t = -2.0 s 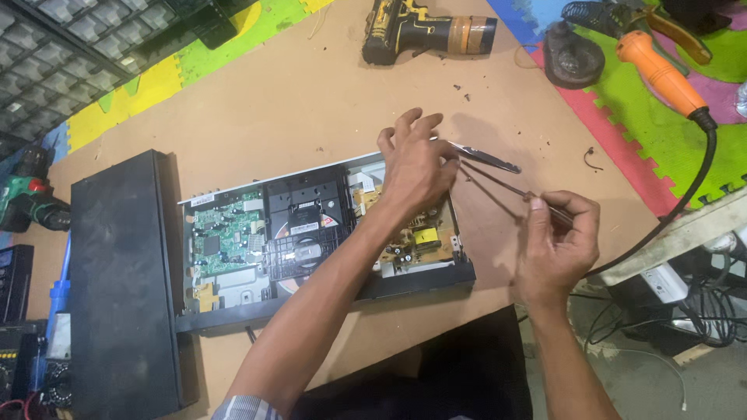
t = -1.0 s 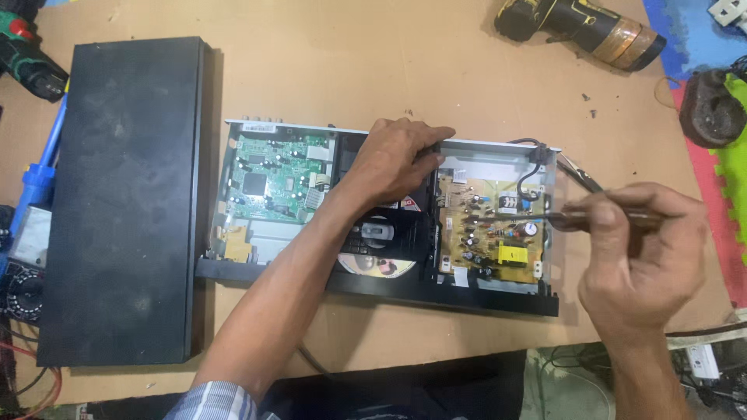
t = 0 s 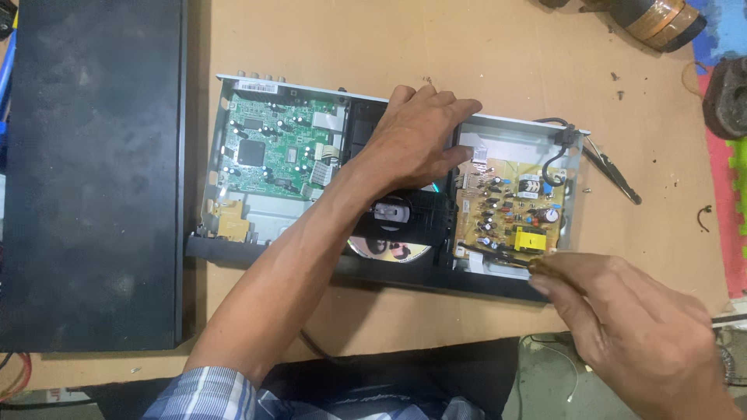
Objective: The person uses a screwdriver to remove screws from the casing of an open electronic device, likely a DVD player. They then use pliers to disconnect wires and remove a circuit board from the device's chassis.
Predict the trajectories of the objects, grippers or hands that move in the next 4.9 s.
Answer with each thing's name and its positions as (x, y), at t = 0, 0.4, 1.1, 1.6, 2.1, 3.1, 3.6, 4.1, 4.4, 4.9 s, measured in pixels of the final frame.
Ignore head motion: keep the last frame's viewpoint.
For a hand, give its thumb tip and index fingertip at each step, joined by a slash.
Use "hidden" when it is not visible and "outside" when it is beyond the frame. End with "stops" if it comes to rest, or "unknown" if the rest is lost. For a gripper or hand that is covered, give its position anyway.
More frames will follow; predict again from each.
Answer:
left hand: (469, 153)/(475, 113) (495, 248)/(506, 235) (490, 250)/(461, 254) (485, 252)/(470, 256) (472, 247)/(455, 259) (495, 260)/(493, 259) (485, 256)/(482, 256) (474, 246)/(470, 251) (459, 258)/(472, 245) (460, 232)/(469, 229)
right hand: (542, 273)/(550, 256) (548, 270)/(553, 251) (531, 278)/(527, 290) (538, 288)/(530, 282) (537, 241)/(537, 265) (508, 232)/(543, 292) (544, 254)/(525, 249) (521, 256)/(511, 262) (529, 249)/(523, 248) (531, 263)/(499, 259)

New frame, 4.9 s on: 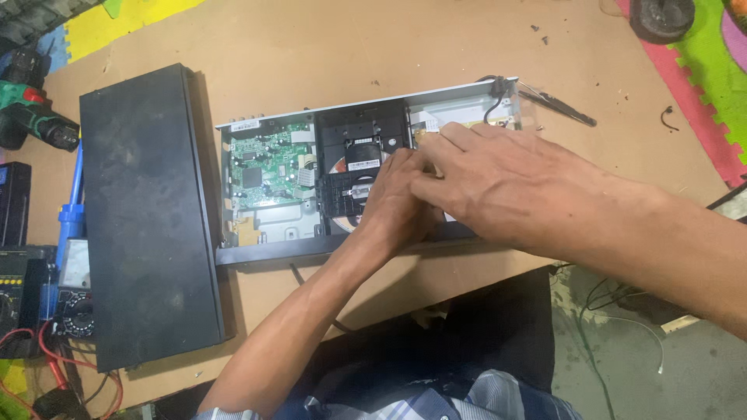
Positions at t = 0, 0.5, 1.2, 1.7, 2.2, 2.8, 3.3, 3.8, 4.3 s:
brown-handled screwdriver: hidden (591, 102) (574, 134) (575, 131) (578, 138) stops
tan power supply circuit board: (452, 143) (452, 143) (452, 143) (452, 143) (470, 165) (467, 162) (461, 163) (466, 166) (459, 165)
left hand: (428, 191)/(435, 187) (420, 196)/(428, 192) (508, 67)/(500, 82) (519, 70)/(518, 75) (411, 123)/(415, 99) (423, 128)/(435, 121) (418, 118)/(429, 113) (420, 114)/(428, 114) (411, 121)/(413, 126)
right hand: (468, 185)/(440, 189) (608, 103)/(616, 94) (588, 137)/(600, 137) (593, 134)/(601, 130) (499, 136)/(496, 120) (498, 108)/(495, 108) (467, 115)/(466, 116) (447, 103)/(443, 110) (439, 106)/(435, 106)

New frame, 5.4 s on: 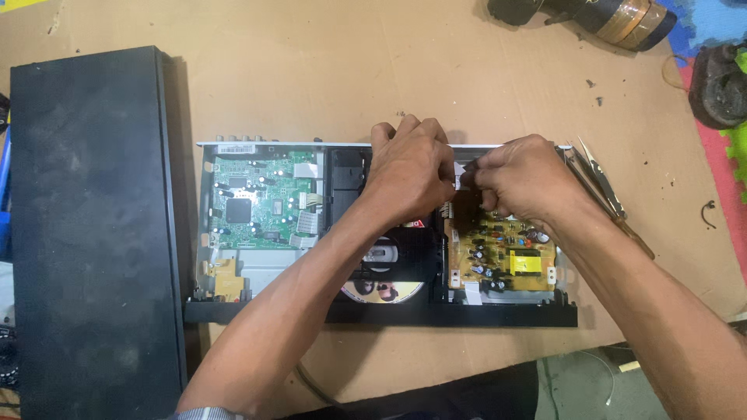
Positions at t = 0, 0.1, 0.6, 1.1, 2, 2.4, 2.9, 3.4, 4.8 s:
left hand: (444, 189)/(446, 187) (444, 188)/(446, 186) (442, 189)/(447, 187) (443, 190)/(446, 187) (480, 195)/(475, 190) (506, 196)/(503, 192) (502, 200)/(501, 185) (511, 200)/(505, 185) (503, 190)/(481, 192)
right hand: (477, 176)/(476, 169) (475, 178)/(470, 172) (476, 175)/(473, 170) (477, 177)/(471, 169) (609, 241)/(609, 225) (559, 253)/(561, 238) (554, 243)/(554, 240) (549, 244)/(547, 225) (552, 238)/(551, 223)

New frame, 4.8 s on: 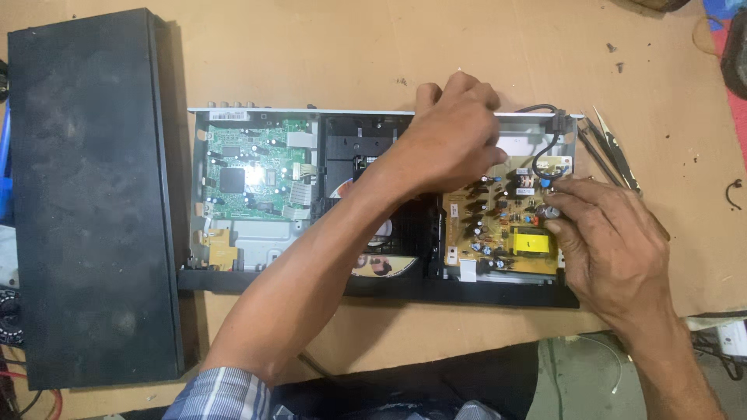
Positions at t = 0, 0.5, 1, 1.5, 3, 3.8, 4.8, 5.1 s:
open DVD player chassis: (383, 207) (381, 209) (382, 208) (379, 211) (373, 206) (385, 211) (398, 197) (382, 197)
left hand: (505, 163)/(482, 167) (468, 140)/(474, 164) (462, 137)/(452, 161) (450, 126)/(437, 151) (489, 182)/(485, 169) (222, 221)/(228, 204) (270, 283)/(245, 264) (209, 294)/(195, 264)
right hand: (553, 214)/(552, 197) (551, 214)/(549, 197) (552, 214)/(551, 197) (553, 215)/(550, 196) (515, 270)/(519, 234) (521, 306)/(581, 253) (572, 275)/(592, 249) (585, 253)/(576, 261)

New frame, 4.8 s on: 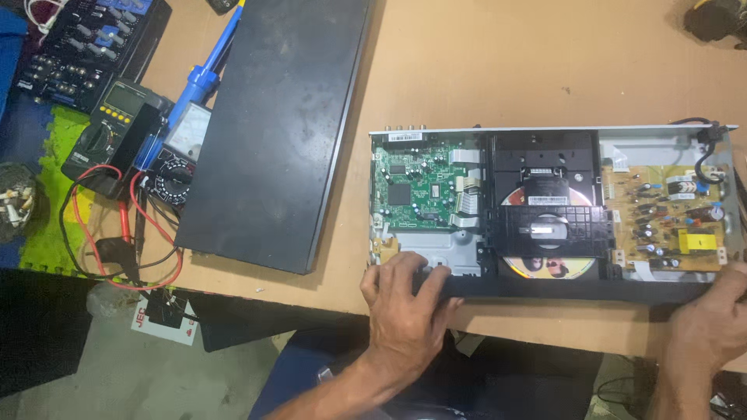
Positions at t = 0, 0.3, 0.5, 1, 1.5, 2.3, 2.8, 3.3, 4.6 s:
open DVD player chassis: (546, 215) (549, 211) (546, 218) (535, 216) (538, 205) (538, 220) (559, 225) (544, 238) (550, 221)
left hand: (457, 293)/(443, 272) (416, 300)/(405, 270) (368, 261)/(353, 231) (381, 273)/(370, 247) (456, 416)/(440, 375) (471, 392)/(454, 386) (485, 356)/(471, 360) (454, 396)/(454, 365) (423, 250)/(418, 228)
right hand: (715, 291)/(737, 263) (746, 264)/(724, 275) (730, 269)/(733, 251) outside/(746, 272) outside (742, 272)/outside (746, 270)/(723, 275) (707, 295)/(692, 286) (740, 264)/(736, 254)

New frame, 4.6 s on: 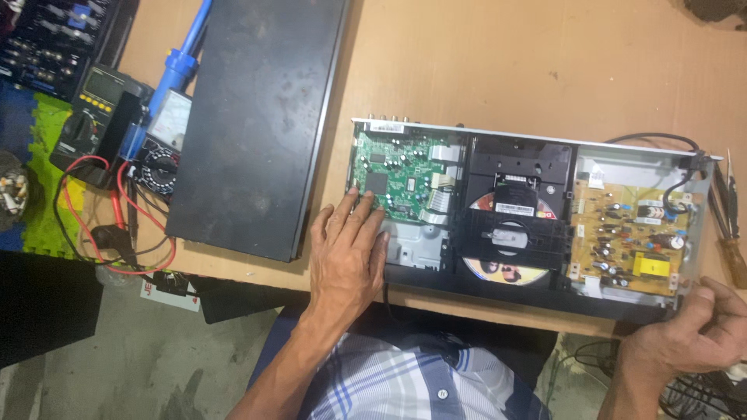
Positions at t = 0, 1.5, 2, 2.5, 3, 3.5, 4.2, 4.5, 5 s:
open DVD player chassis: (519, 222) (523, 218) (544, 221) (570, 224) (581, 224) (585, 223) (599, 228) (610, 234) (581, 228)
left hand: (386, 233)/(384, 212) (474, 258)/(464, 205) (502, 262)/(495, 206) (552, 280)/(577, 218) (564, 276)/(589, 222) (564, 277)/(592, 223) (583, 271)/(596, 228) (595, 268)/(617, 234) (579, 276)/(597, 225)
right hand: (704, 293)/(704, 282) (670, 287)/(675, 276) (583, 293)/(583, 277) (603, 315)/(597, 294) (601, 319)/(590, 293) (605, 319)/(593, 294) (611, 326)/(605, 298) (618, 327)/(608, 301) outside/(737, 339)

